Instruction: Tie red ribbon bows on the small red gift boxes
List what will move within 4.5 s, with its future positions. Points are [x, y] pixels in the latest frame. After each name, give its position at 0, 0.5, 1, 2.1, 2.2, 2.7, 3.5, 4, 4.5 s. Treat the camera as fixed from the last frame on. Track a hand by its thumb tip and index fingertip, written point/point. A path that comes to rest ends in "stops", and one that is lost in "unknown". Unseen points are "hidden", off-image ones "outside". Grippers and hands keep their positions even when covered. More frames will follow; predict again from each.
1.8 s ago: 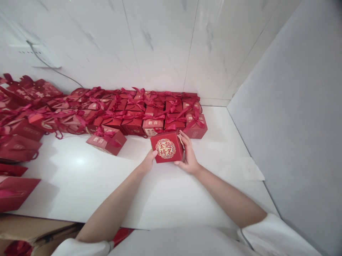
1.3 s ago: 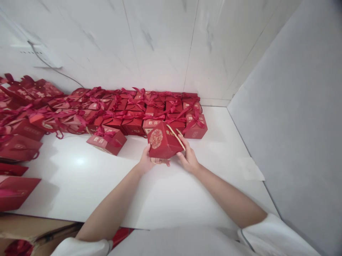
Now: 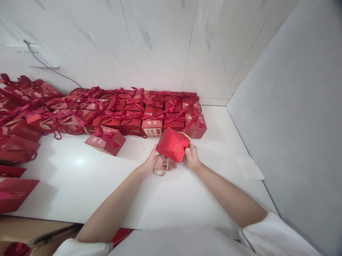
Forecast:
red gift box with round gold emblem and gold cord handles: [173, 145] [173, 145] [171, 145] [160, 141] [160, 143] [162, 150] [160, 151] [161, 144] [163, 154]
left hand: [155, 144]/[176, 162] [155, 143]/[176, 160] [154, 142]/[172, 151] [154, 146]/[153, 135] [154, 150]/[149, 132] [146, 146]/[151, 136] [122, 138]/[122, 133] [115, 137]/[111, 134] [130, 139]/[129, 136]
right hand: [186, 149]/[182, 134] [186, 149]/[182, 135] [183, 150]/[181, 136] [176, 149]/[175, 137] [177, 146]/[174, 138] [179, 142]/[179, 140] [191, 131]/[190, 133] [211, 121]/[210, 125] [196, 134]/[195, 135]

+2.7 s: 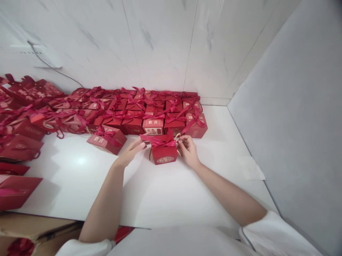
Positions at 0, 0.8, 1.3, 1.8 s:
left hand: [147, 145]/[151, 135] [123, 137]/[123, 132] [116, 136]/[113, 133] [131, 138]/[130, 135]
right hand: [180, 141]/[180, 139] [192, 130]/[190, 132] [212, 120]/[211, 124] [196, 133]/[195, 134]

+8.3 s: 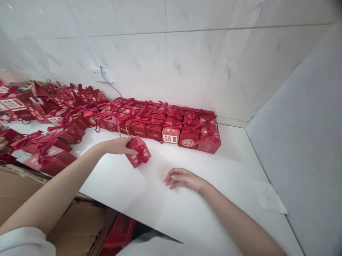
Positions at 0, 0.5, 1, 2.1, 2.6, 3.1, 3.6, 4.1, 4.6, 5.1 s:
red gift box with double-happiness label and ribbon bow: [137, 151] [171, 157] [160, 170] [169, 168] [172, 166] [173, 164] [174, 165] [171, 167] stops
left hand: [135, 153]/[134, 139] [163, 135]/[166, 145] [164, 142]/[162, 152] [154, 177]/[169, 147] [166, 149]/[172, 146] [172, 153]/[176, 144] [176, 159]/[179, 147] [174, 163]/[177, 147] [174, 164]/[178, 145] [174, 162]/[178, 149]
right hand: [172, 178]/[169, 179] [175, 185]/[173, 187] [179, 171]/[176, 162] [186, 168]/[184, 157] [180, 177]/[180, 167] [179, 182]/[170, 179] [185, 169]/[186, 155] [200, 151]/[200, 141] [176, 147]/[172, 148] [187, 165]/[182, 163]

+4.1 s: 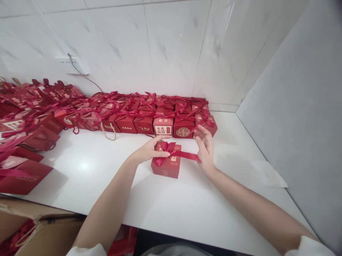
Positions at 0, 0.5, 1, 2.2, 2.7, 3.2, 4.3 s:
red gift box with double-happiness label and ribbon bow: [167, 160] [167, 161] [166, 161] [167, 162] [170, 147] [172, 147] [173, 149]
left hand: [170, 154]/[171, 137] [169, 156]/[171, 136] [169, 154]/[172, 140] [167, 165]/[173, 137] [156, 135]/[157, 126] [172, 147]/[175, 138] [170, 146]/[175, 142]
right hand: [197, 137]/[195, 127] [169, 137]/[166, 139] [184, 154]/[179, 153] [183, 146]/[185, 149] [191, 151]/[191, 153] [191, 134]/[188, 136] [177, 139]/[179, 144]

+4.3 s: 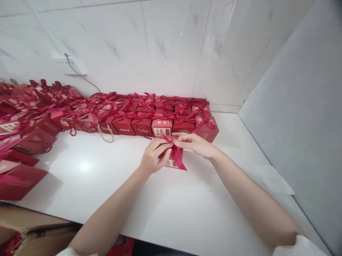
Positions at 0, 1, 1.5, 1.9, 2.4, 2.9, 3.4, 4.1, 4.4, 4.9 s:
red gift box with double-happiness label and ribbon bow: [172, 154] [170, 155] [167, 158] [167, 159] [164, 158] [164, 158] [169, 161] [171, 160] stops
left hand: [169, 151]/[173, 146] [169, 146]/[171, 140] [167, 151]/[168, 151] [166, 152]/[168, 152] [154, 135]/[153, 138] [159, 149]/[151, 154] [160, 155]/[152, 163] [160, 182]/[159, 190] [166, 184]/[164, 188] [158, 141]/[159, 142]
right hand: [175, 144]/[178, 149] [174, 142]/[180, 148] [172, 145]/[180, 150] [173, 148]/[181, 150] [176, 141]/[175, 139] [179, 148]/[175, 145] [179, 145]/[177, 146] [183, 168]/[169, 155] [181, 191]/[160, 169] [185, 198]/[168, 158]

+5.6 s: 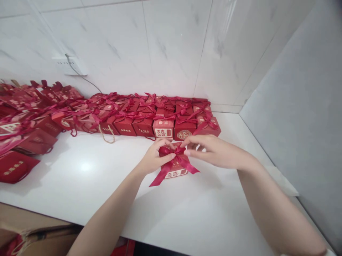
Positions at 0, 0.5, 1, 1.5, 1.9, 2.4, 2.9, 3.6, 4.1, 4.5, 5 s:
left hand: [175, 155]/[174, 149] [174, 155]/[172, 155] [174, 157]/[172, 157] [165, 144]/[162, 145] [164, 148]/[152, 155] [163, 151]/[152, 155] [161, 147]/[154, 155] [162, 144]/[155, 152] [163, 145]/[156, 153] [165, 143]/[165, 141] [172, 156]/[177, 152]
right hand: [186, 153]/[180, 151] [178, 156]/[181, 157] [176, 149]/[178, 155] [182, 136]/[183, 144] [178, 144]/[190, 157] [179, 151]/[189, 157] [180, 150]/[190, 156] [179, 148]/[189, 156] [180, 148]/[189, 155] [180, 144]/[187, 150] [181, 141]/[186, 145]

